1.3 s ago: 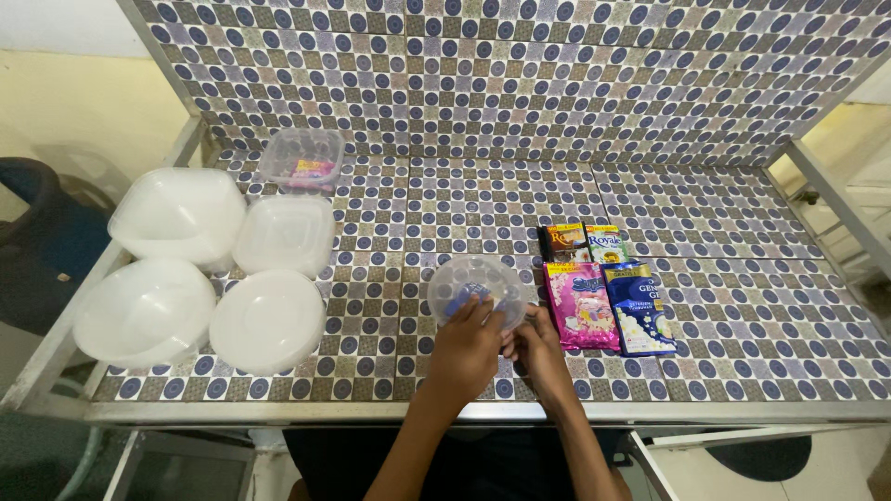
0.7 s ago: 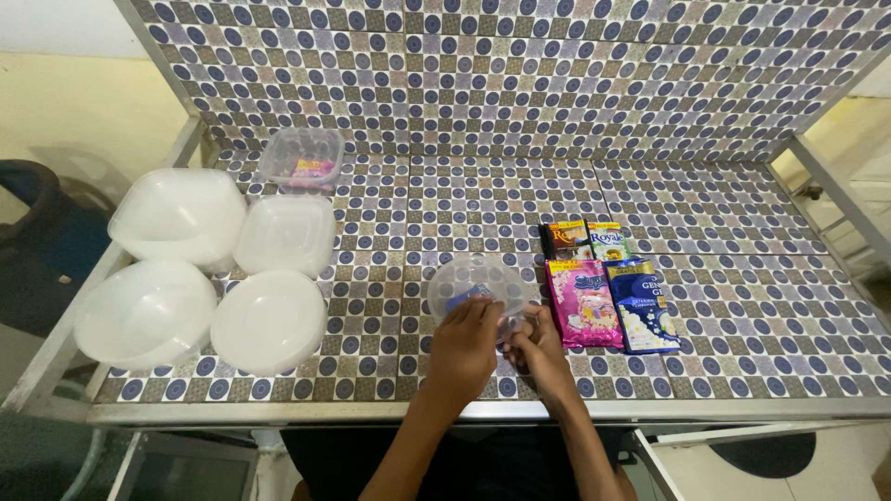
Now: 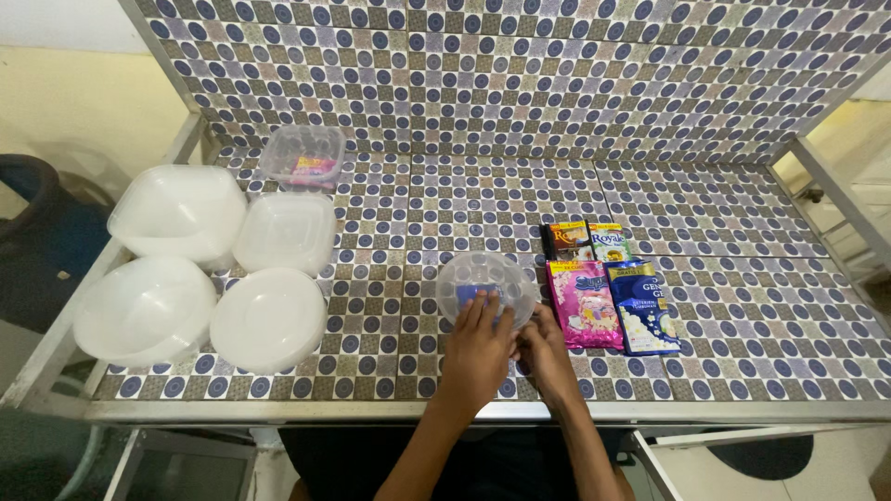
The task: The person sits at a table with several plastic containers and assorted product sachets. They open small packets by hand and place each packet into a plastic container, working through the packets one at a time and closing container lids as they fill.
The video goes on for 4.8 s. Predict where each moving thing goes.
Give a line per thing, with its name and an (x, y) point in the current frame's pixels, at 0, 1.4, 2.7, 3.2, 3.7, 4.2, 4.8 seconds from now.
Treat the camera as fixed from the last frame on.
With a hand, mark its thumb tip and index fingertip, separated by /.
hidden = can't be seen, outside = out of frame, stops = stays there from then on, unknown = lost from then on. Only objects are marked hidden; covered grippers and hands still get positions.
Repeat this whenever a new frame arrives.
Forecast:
clear round plastic lid: (486, 289) (479, 293) (474, 292) (458, 259) (412, 263) (382, 283) (377, 293)
left hand: (510, 334)/(508, 305) (502, 318)/(500, 301) (493, 319)/(492, 307) (456, 288)/(456, 272) (391, 275)/(394, 267) (377, 295)/(340, 272) (406, 316)/(371, 295)
right hand: (523, 324)/(516, 306) (519, 325)/(520, 309) (520, 327)/(517, 301) (519, 329)/(519, 303) (495, 326)/(499, 309) (469, 331)/(481, 300) (499, 291)/(503, 289)

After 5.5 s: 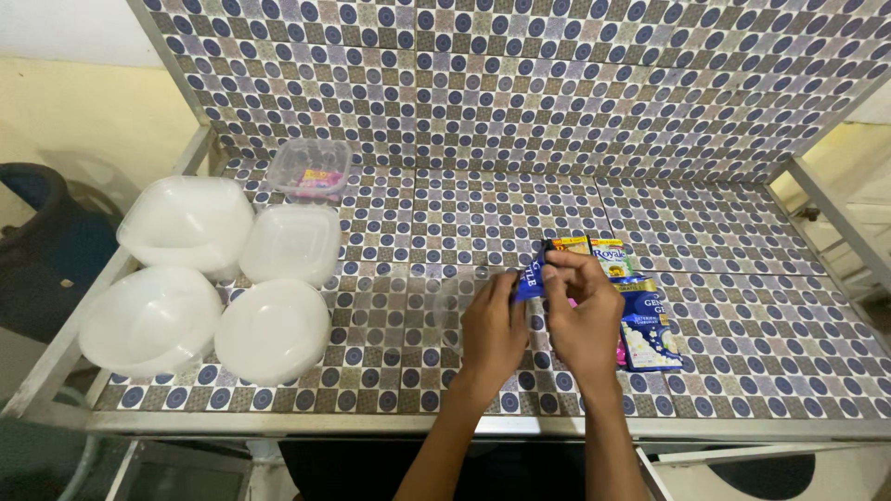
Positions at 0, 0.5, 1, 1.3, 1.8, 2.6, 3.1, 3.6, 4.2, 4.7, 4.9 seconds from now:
blue Gentle Gen sachet with white label: (530, 285) (510, 332) (518, 325) (516, 335) (517, 338) (515, 324) (522, 323) (499, 313) (516, 316) (511, 320) (548, 330)
left hand: (524, 294)/(518, 277) (515, 324)/(508, 343) (503, 305)/(514, 299) (500, 298)/(517, 321) (502, 314)/(511, 331) (500, 334)/(484, 300) (504, 337)/(491, 300) (504, 312)/(499, 302) (510, 336)/(506, 308) (523, 333)/(515, 321) (557, 341)/(541, 319)
right hand: (549, 270)/(552, 256) (534, 300)/(539, 289) (531, 312)/(529, 317) (515, 313)/(521, 303) (516, 331)/(534, 340) (518, 342)/(510, 339) (518, 355)/(523, 341) (514, 330)/(506, 307) (524, 323)/(528, 290) (523, 335)/(520, 307) (564, 336)/(545, 324)

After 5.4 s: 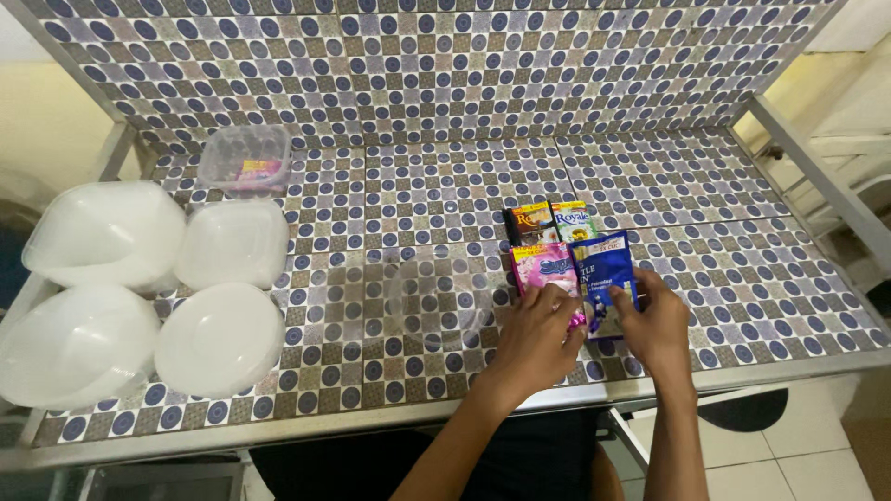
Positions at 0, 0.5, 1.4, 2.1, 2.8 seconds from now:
clear round plastic container: (437, 295) (437, 295) (435, 289) (437, 302) (330, 289)
left hand: (582, 331)/(579, 303) (575, 335)/(574, 313) (439, 354)/(454, 332) (439, 371)/(453, 350) (343, 353)/(344, 327)
right hand: (613, 289)/(628, 273) (613, 284)/(637, 262) (474, 331)/(476, 320) (476, 356)/(477, 336) (373, 334)/(367, 302)

